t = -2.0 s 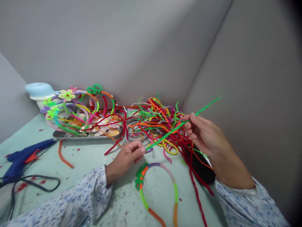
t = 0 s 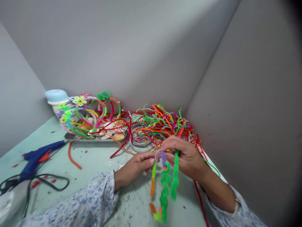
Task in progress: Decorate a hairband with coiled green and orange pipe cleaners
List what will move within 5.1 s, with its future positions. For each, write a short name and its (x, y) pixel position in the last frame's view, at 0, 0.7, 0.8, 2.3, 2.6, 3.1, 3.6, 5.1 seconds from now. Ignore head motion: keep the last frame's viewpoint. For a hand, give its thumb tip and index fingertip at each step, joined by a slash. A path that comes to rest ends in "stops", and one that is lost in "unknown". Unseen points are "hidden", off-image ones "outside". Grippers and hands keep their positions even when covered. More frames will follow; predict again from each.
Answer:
long green pipe cleaner: (175, 177) (185, 119) (172, 130) (178, 177) (178, 178) (179, 181) (190, 193) (202, 207)
multicolored fuzzy hairband with green coils: (161, 155) (161, 137) (160, 136) (163, 138) (164, 140) (165, 142) (165, 143) (160, 151)
left hand: (156, 161)/(162, 159) (151, 153)/(154, 155) (151, 152)/(154, 152) (152, 150)/(151, 139) (153, 152)/(155, 144) (153, 150)/(154, 145) (154, 152)/(156, 147) (154, 154)/(160, 148)
right hand: (162, 155)/(161, 154) (192, 132)/(188, 126) (188, 139)/(181, 139) (170, 160)/(169, 164) (170, 160)/(169, 164) (171, 162)/(168, 166) (162, 154)/(157, 156) (166, 151)/(161, 147)

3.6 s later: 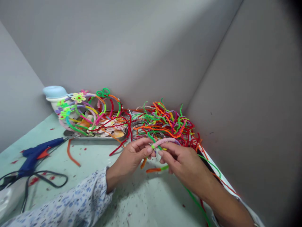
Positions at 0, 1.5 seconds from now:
long green pipe cleaner: (190, 192) (203, 207)
multicolored fuzzy hairband with green coils: (165, 141) (160, 148)
right hand: (162, 152)/(156, 153) (165, 148)/(161, 144)

